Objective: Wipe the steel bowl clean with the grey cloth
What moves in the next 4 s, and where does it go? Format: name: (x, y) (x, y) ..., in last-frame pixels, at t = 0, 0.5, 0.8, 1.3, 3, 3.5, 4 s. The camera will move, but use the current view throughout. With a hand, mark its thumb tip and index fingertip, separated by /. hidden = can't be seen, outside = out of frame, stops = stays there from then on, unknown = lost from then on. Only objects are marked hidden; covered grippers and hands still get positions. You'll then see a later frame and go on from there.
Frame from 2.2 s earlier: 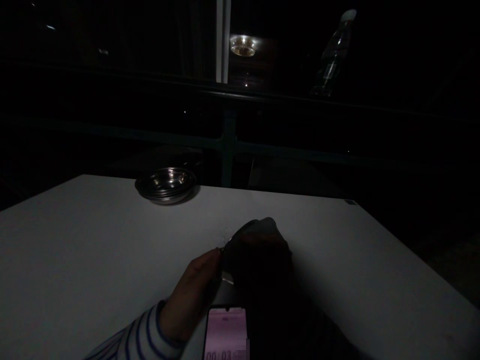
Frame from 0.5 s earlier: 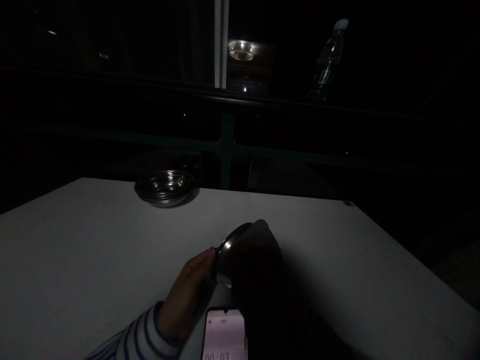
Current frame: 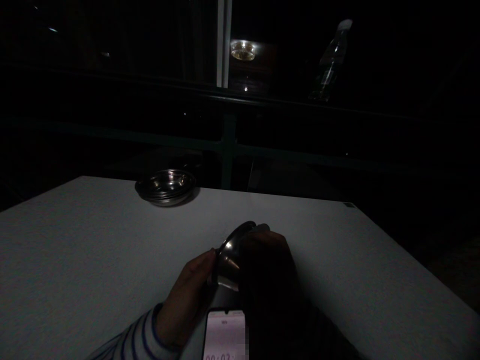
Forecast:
steel bowl: (234, 256) (233, 256) (230, 255) (230, 256) (216, 242) (222, 249) (227, 256)
grey cloth: (259, 231) (259, 231) (257, 230) (260, 232) hidden (249, 239) (258, 231)
left hand: (223, 253)/(233, 259) (222, 251)/(235, 258) (222, 250)/(235, 257) (223, 252)/(239, 260) (209, 238)/(227, 236) unknown
right hand: (241, 264)/(236, 251) (241, 266)/(240, 247) (241, 270)/(234, 250) (233, 271)/(229, 252) unknown

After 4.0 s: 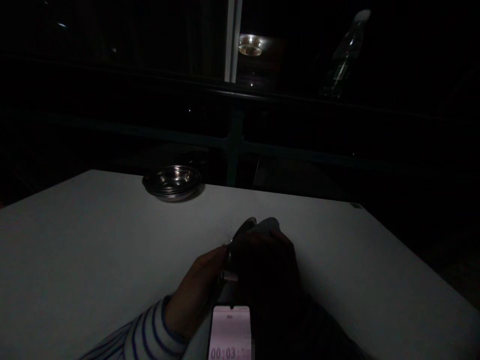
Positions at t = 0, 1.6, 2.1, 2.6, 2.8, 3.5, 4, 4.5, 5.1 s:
steel bowl: (235, 252) (231, 241) (239, 249) (239, 247) (244, 252) (242, 253) (246, 255) (239, 256) (236, 251)
grey cloth: (266, 228) (258, 238) (263, 234) (267, 230) (264, 236) (270, 230) stops
left hand: (233, 248)/(248, 250) (225, 241)/(239, 241) (230, 247)/(244, 251) (230, 247)/(244, 252) (232, 250)/(243, 262) (234, 248)/(246, 256) (234, 249)/(249, 260) (234, 248)/(246, 265) (233, 247)/(245, 256)
right hand: (237, 263)/(236, 245) (228, 284)/(224, 263) (255, 260)/(252, 243) (247, 259)/(240, 246) (250, 259)/(253, 237) (249, 266)/(241, 246) (249, 257)/(252, 234) (242, 269)/(237, 248) (240, 272)/(232, 253)

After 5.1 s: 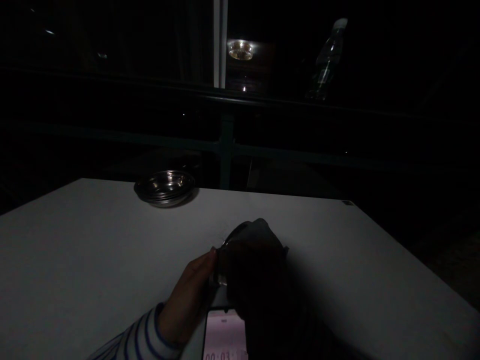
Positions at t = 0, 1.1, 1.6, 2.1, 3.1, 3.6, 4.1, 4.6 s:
grey cloth: (259, 234) (259, 231) (252, 236) (253, 235) (255, 232) (253, 236) stops
left hand: (224, 250)/(236, 259) (225, 253)/(238, 261) (217, 245)/(235, 249) (220, 248)/(232, 249) (217, 247)/(230, 250) (216, 247)/(232, 254) (219, 249)/(232, 256) (223, 251)/(237, 265)
right hand: (232, 275)/(223, 256) (234, 264)/(233, 244) (222, 283)/(218, 262) unknown

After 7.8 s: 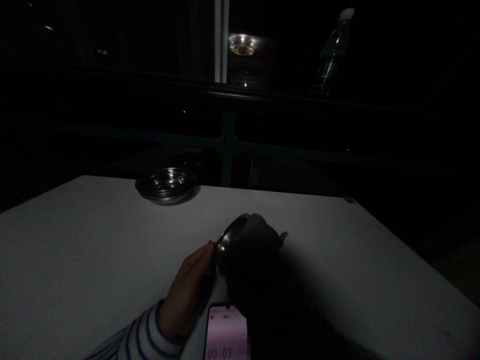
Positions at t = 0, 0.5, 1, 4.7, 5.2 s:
steel bowl: (229, 243) (226, 244) (227, 253) (231, 239) (231, 239)
left hand: (220, 244)/(234, 247) (220, 246)/(236, 250) (226, 249)/(240, 258) (222, 247)/(235, 246) (220, 244)/(233, 247)

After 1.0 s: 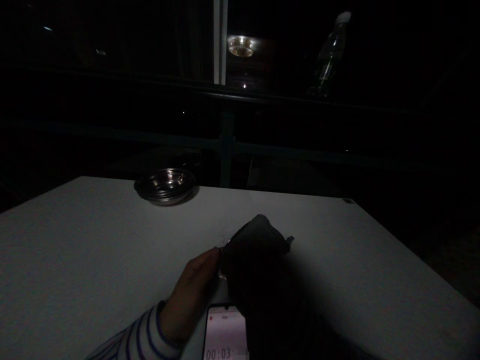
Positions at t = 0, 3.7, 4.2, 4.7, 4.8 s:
steel bowl: (226, 254) (230, 240) (230, 240) (229, 244) (232, 250)
left hand: (225, 250)/(240, 258) (221, 248)/(234, 246) (219, 245)/(232, 247) (220, 245)/(235, 251) (222, 247)/(236, 253)
right hand: (234, 275)/(226, 256) (230, 262)/(231, 244) (232, 263)/(233, 245) (230, 266)/(226, 249) (234, 260)/(231, 243)

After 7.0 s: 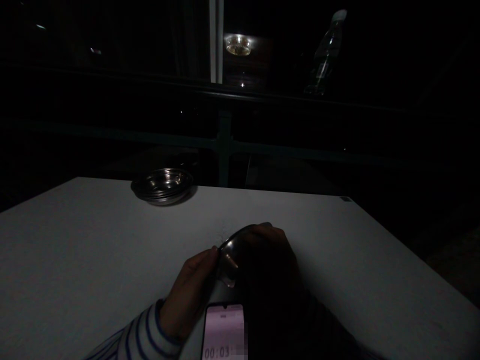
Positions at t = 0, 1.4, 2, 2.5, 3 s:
steel bowl: (234, 256) (229, 252) (225, 244) (228, 248) (229, 244)
grey cloth: (259, 231) (258, 230) (255, 234) (252, 238) (251, 236)
left hand: (221, 249)/(235, 261) (221, 249)/(230, 258) (215, 245)/(226, 252) (210, 242)/(226, 247) (215, 248)/(228, 256)
right hand: (239, 255)/(241, 246) (233, 267)/(229, 249) unknown

